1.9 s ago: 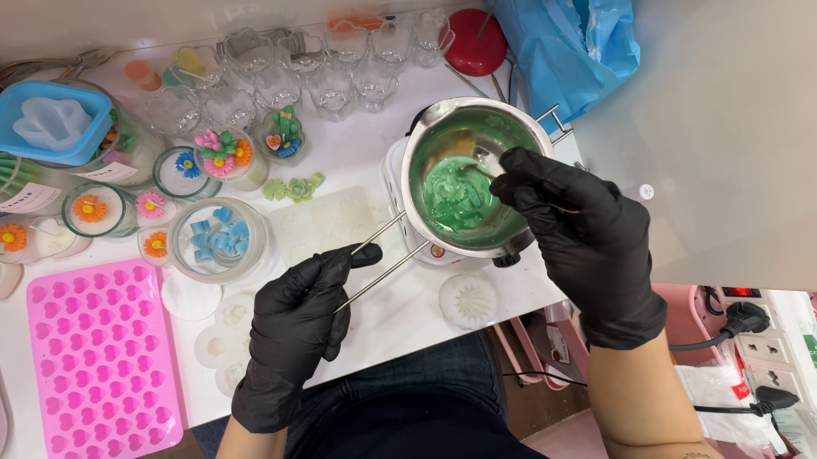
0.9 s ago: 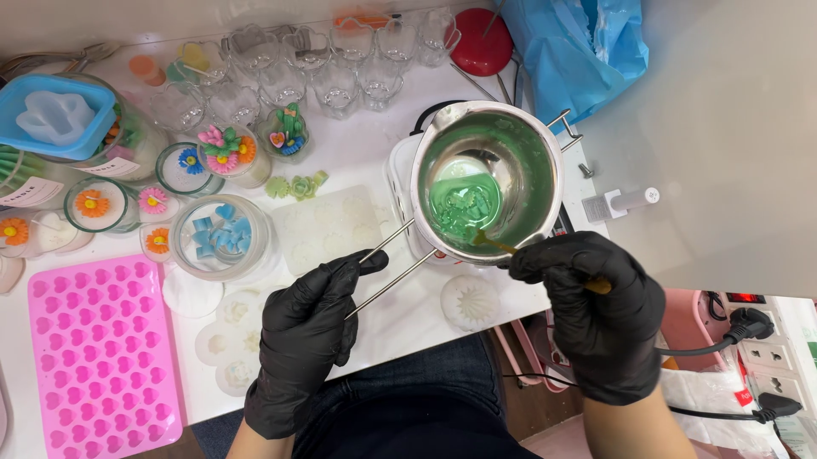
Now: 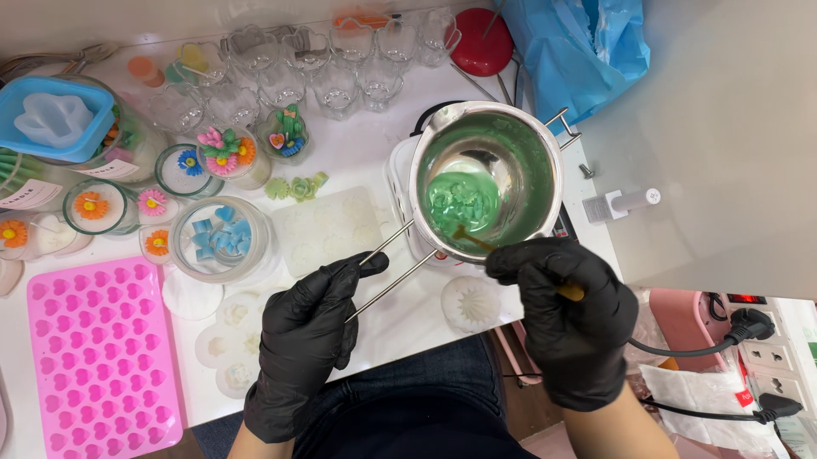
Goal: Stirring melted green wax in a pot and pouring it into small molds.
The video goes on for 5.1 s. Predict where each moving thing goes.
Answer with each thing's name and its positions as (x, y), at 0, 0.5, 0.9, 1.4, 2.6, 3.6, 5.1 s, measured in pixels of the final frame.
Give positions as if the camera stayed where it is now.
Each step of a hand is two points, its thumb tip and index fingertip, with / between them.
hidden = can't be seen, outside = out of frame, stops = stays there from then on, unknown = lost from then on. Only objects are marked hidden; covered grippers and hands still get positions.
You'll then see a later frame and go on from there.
small gold stirring spoon: (506, 255) (515, 260) (583, 201) (586, 233) (584, 237) (525, 221) (505, 109)
right hand: (529, 273)/(541, 262) (541, 275)/(553, 258) (625, 213)/(634, 209) (623, 231)/(613, 226) (621, 233)/(619, 226) (557, 221)/(550, 220) (498, 96)/(497, 85)

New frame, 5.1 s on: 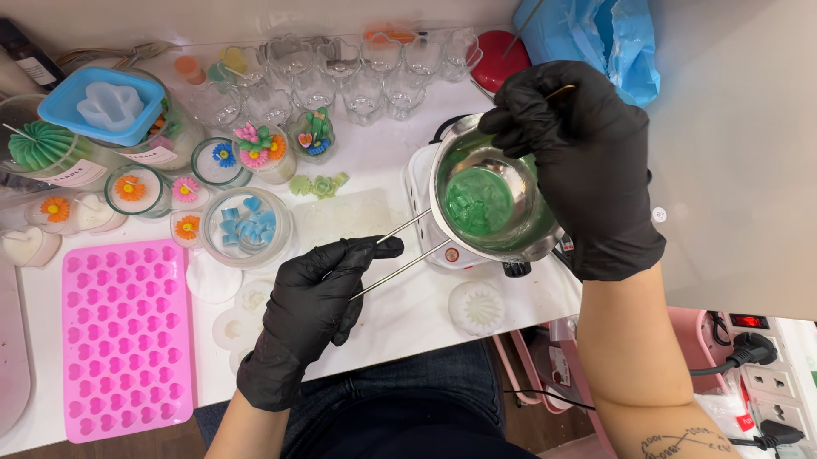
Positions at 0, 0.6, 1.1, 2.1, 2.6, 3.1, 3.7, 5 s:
small gold stirring spoon: (523, 112) (524, 170) (503, 200) (518, 222) (507, 199) (529, 192) (529, 194) (610, 191)
left hand: (367, 255)/(384, 247) (362, 256)/(380, 252) (366, 259)/(385, 254) (367, 256)/(386, 251) (365, 257)/(380, 249) (362, 256)/(380, 250) (373, 261)/(388, 247) (431, 304)/(461, 279)
right hand: (517, 100)/(517, 90) (494, 179)/(490, 159) (486, 217)/(472, 187) (540, 229)/(519, 199) (541, 193)/(527, 168) (569, 177)/(565, 152) (563, 184)/(553, 170) (636, 192)/(647, 189)

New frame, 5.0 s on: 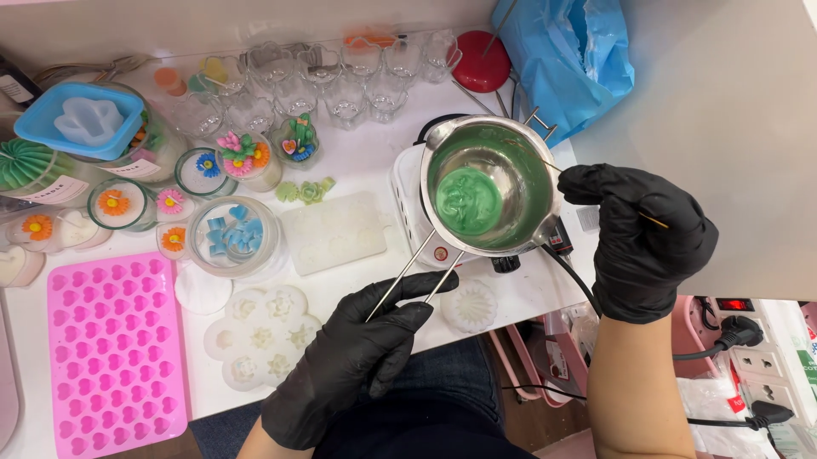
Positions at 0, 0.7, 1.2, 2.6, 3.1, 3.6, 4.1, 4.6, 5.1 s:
small gold stirring spoon: (590, 189) (580, 189) (585, 187) (578, 188) (575, 185) (583, 175) (542, 172) (587, 176) (603, 175)
left hand: (423, 308)/(451, 282) (429, 311)/(457, 289) (426, 313)/(454, 293) (426, 312)/(455, 294) (425, 313)/(456, 296) (422, 310)/(450, 294) (423, 310)/(452, 296) (427, 314)/(455, 295) (433, 318)/(461, 298)
right hand: (614, 189)/(624, 185) (569, 183)/(579, 175) (577, 185)/(585, 181) (565, 180)/(580, 175) (561, 178)/(575, 179) (595, 181)/(604, 180) (538, 175)/(545, 165) (602, 165)/(600, 169) (647, 183)/(666, 181)

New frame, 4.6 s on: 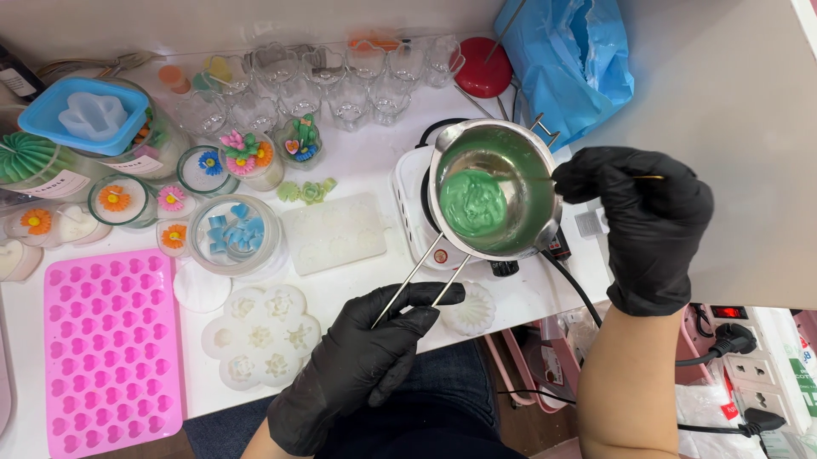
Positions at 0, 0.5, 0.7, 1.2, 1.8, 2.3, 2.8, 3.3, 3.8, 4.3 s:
small gold stirring spoon: (587, 179) (603, 178) (575, 184) (569, 188) (581, 219) (553, 220) (525, 209) (526, 229) (542, 201) (516, 213)
right hand: (603, 168)/(600, 172) (646, 186)/(664, 184) (601, 186)/(618, 182) (609, 189)/(624, 186) (607, 213)/(626, 210) (575, 210)/(575, 199) (525, 222)/(525, 200) (532, 234)/(538, 214) (529, 232)/(551, 196) (507, 224)/(511, 205)

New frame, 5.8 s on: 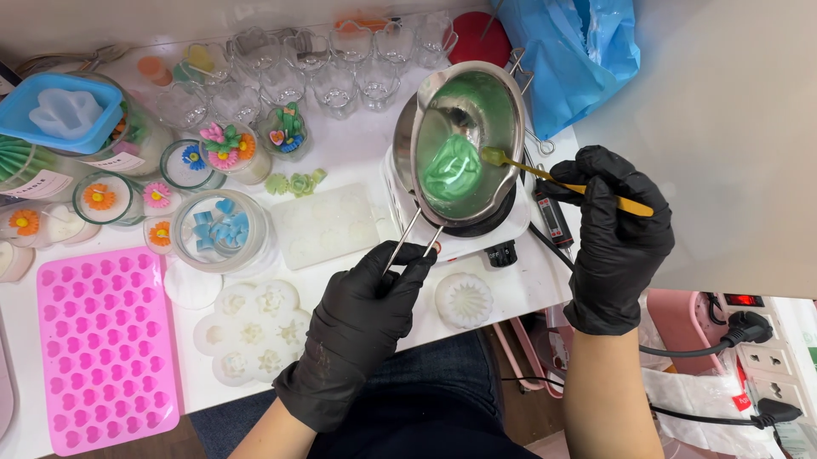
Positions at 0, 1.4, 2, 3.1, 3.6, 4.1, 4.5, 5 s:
steel melting pot with wire handle: (465, 144) (474, 156) (485, 145) (484, 145) (487, 150) (471, 164) (471, 170) (477, 172)
small gold stirring spoon: (567, 184) (549, 198) (539, 206) (539, 202) (559, 203) (559, 202) (558, 213) (570, 209)
left hand: (424, 271)/(429, 255) (430, 285)/(436, 262) (448, 266)/(444, 255) (450, 268)/(452, 259) (439, 270)/(435, 266) (425, 293)/(414, 293) (430, 300)/(423, 297) (431, 301)/(421, 294)
right hand: (595, 178)/(594, 166) (592, 199)/(579, 190) (578, 210)/(558, 201) (569, 222)/(560, 216) (594, 222)/(581, 214) (600, 215)/(587, 211) (600, 216)/(595, 212) (606, 191)/(586, 209)

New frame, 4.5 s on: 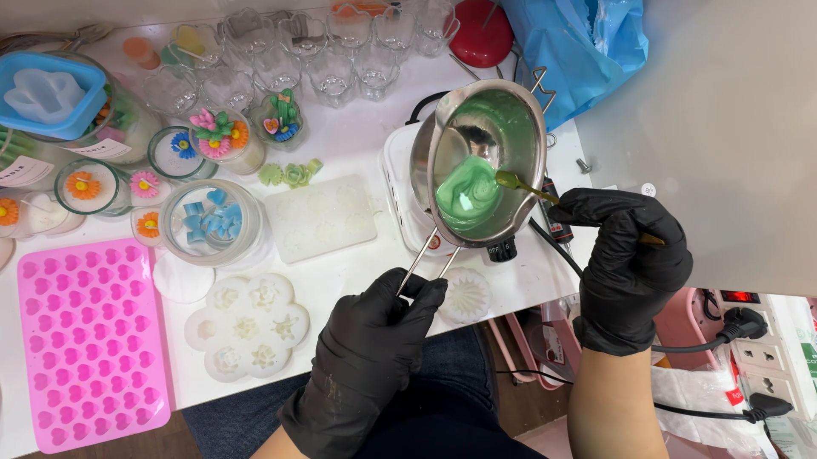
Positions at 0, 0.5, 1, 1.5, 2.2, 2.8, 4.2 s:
steel melting pot with wire handle: (483, 162) (489, 164) (494, 166) (493, 165) (494, 173) (491, 173) (509, 181)
small gold stirring spoon: (572, 208) (586, 203) (585, 206) (579, 219) (542, 251) (565, 200) (593, 225)
left hand: (438, 295)/(430, 292) (439, 297)/(428, 289) (436, 306)/(442, 291) (439, 297)/(432, 294) (450, 308)/(448, 304) stops
right hand: (617, 211)/(610, 207) (625, 185)/(601, 204) (629, 181)/(614, 197) (628, 192)/(601, 217) (559, 237)/(548, 247) (620, 190)/(576, 195) (644, 195)/(625, 215)

